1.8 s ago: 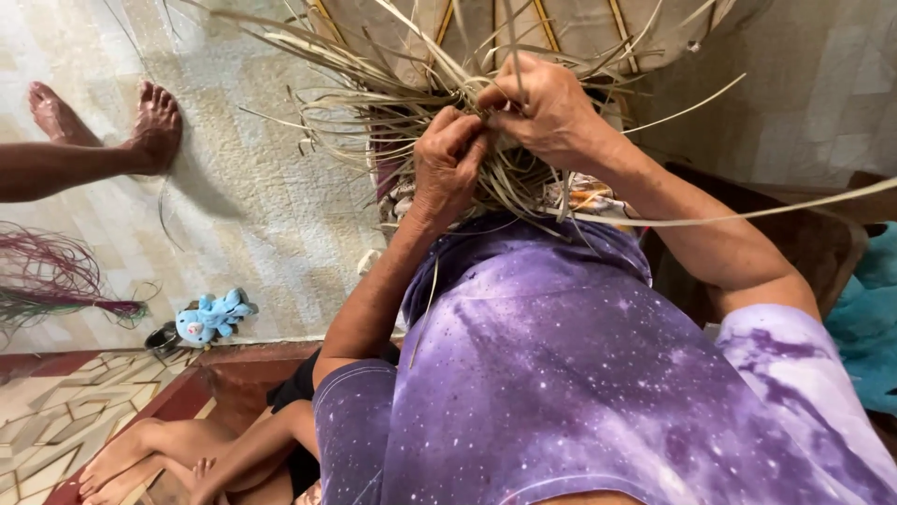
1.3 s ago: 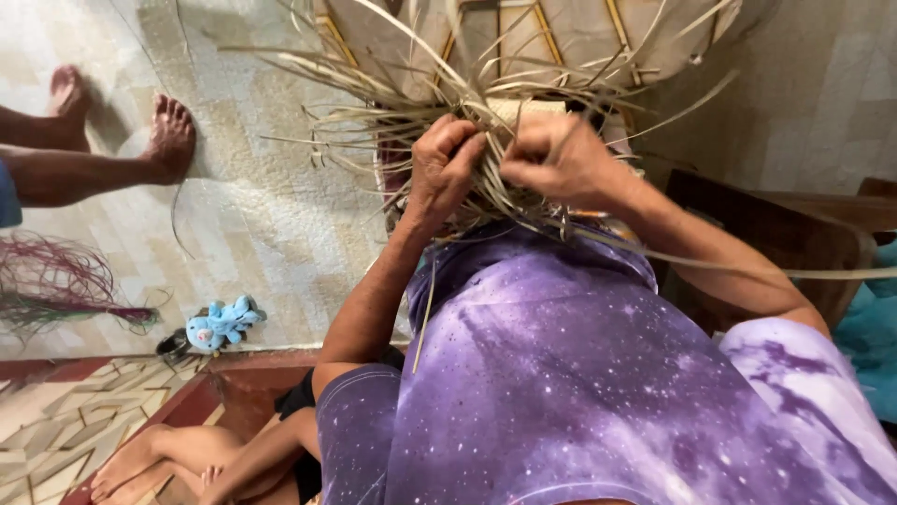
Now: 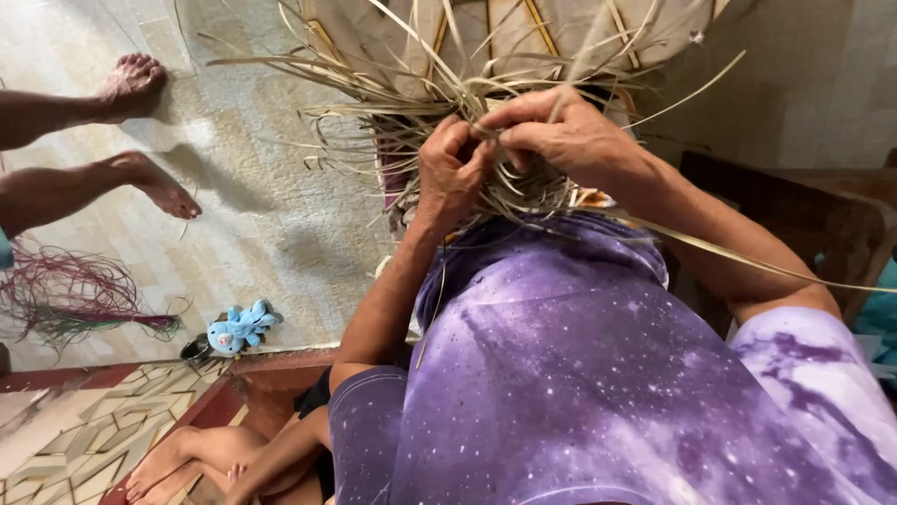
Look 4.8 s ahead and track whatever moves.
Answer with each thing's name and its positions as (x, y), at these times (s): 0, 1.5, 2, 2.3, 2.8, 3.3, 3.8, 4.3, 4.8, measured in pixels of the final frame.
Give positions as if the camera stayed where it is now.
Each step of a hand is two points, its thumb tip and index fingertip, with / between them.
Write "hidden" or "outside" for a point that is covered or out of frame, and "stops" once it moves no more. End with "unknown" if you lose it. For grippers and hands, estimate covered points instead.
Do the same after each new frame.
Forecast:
left hand: (488, 144)/(487, 149) (490, 132)/(481, 145) (485, 136)/(473, 152) (466, 119)/(460, 138) (333, 113)/(318, 118) (493, 170)/(473, 163) (477, 182)/(474, 172) (486, 166)/(480, 162) (490, 167)/(473, 178)
right hand: (506, 138)/(476, 131) (593, 170)/(564, 186) (494, 171)/(522, 184) (492, 183)/(503, 193) (492, 174)/(497, 184) (493, 190)/(506, 201) (495, 187)/(507, 198) (492, 192)/(502, 198) (497, 163)/(493, 147)

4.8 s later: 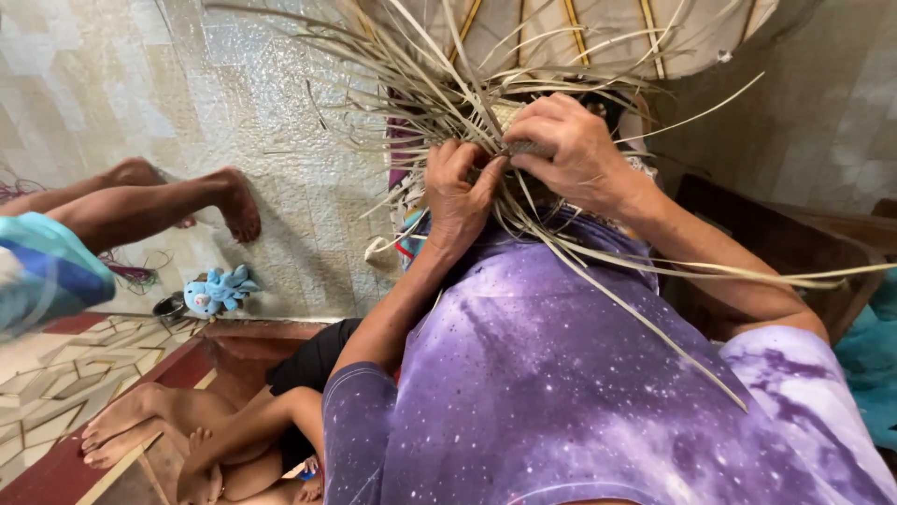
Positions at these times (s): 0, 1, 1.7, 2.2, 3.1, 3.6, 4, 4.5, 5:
partly woven straw basket with loose strips: (513, 123) (508, 117) outside outside outside outside outside outside outside
left hand: (502, 158)/(483, 168) (498, 144)/(484, 160) outside (569, 3)/(545, 35) (557, 8)/outside (564, 5)/(548, 1) outside outside/(550, 20) outside/(561, 8)
right hand: (510, 155)/(509, 138) (516, 139)/(517, 114) (643, 11)/outside (586, 20)/outside outside (572, 1)/outside outside (554, 6)/(560, 3) (595, 12)/outside

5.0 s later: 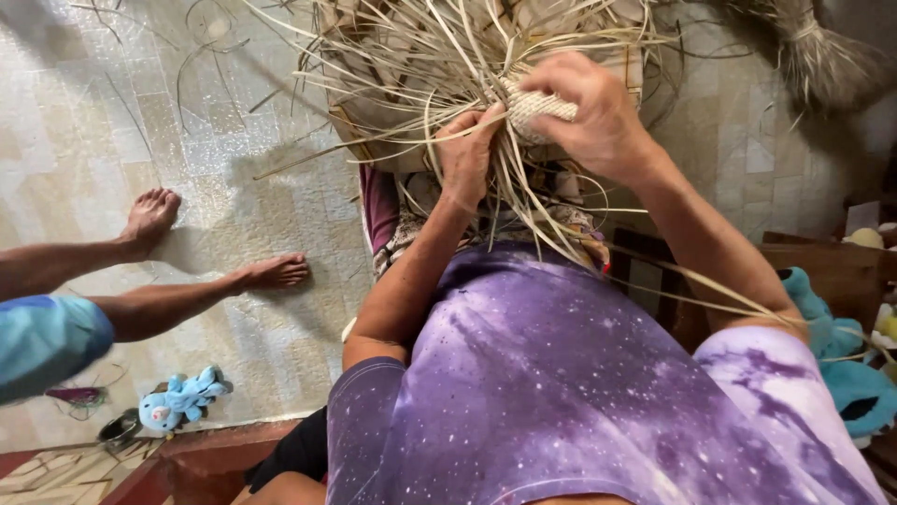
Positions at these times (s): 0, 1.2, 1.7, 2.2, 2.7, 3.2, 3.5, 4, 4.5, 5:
partly woven straw basket with loose strips: (527, 108) (522, 105) (541, 109) (540, 108) (539, 106) (535, 105) (536, 104) (537, 102) (544, 103) (551, 112)
left hand: (500, 106)/(501, 119) (499, 136)/(495, 141) (505, 138)/(505, 136) (513, 140)/(512, 130) (510, 136)/(514, 138) (510, 133)/(514, 134) (516, 133)/(520, 129) stops
right hand: (527, 123)/(519, 92) (548, 129)/(537, 102) (559, 142)/(554, 108) (562, 134)/(553, 112) (551, 131)/(543, 124) (511, 125)/(510, 122) (511, 116)/(520, 119) (510, 114)/(527, 119) (513, 170)/(515, 168) (541, 156)/(545, 165)

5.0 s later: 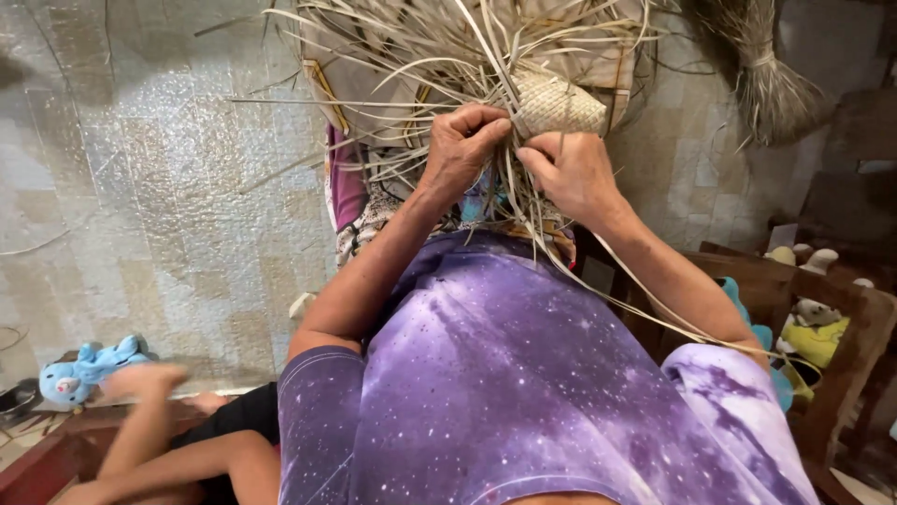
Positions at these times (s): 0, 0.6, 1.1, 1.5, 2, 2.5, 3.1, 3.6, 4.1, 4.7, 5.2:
left hand: (511, 123)/(513, 117) (512, 126)/(514, 119) (508, 130)/(509, 135) (513, 128)/(509, 137) (519, 124)/(519, 126) (515, 125)/(513, 133) (517, 124)/(517, 130) (520, 126)/(518, 134) (518, 126)/(511, 135) (515, 128)/(510, 134) (509, 124)/(488, 142)
right hand: (525, 148)/(527, 158) (518, 162)/(519, 154) (535, 127)/(504, 112) (532, 100)/(509, 75) (510, 101)/(510, 100) (524, 162)/(529, 161) (529, 141)/(550, 130) (538, 149)/(526, 151) (532, 120)/(506, 109) (515, 119)/(519, 111) (521, 137)/(539, 146)

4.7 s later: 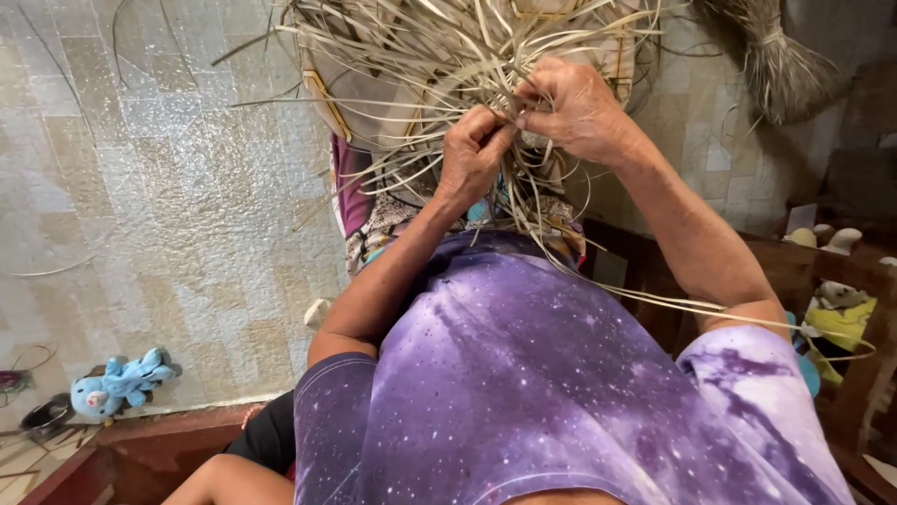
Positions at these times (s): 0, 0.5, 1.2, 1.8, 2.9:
left hand: (516, 127)/(511, 134) (509, 123)/(490, 143) (505, 117)/(496, 130) (397, 16)/(395, 20) (510, 129)/(504, 133)
right hand: (515, 118)/(519, 110) (521, 136)/(540, 144) (530, 158)/(534, 170) (504, 163)/(522, 189) (502, 168)/(512, 187)

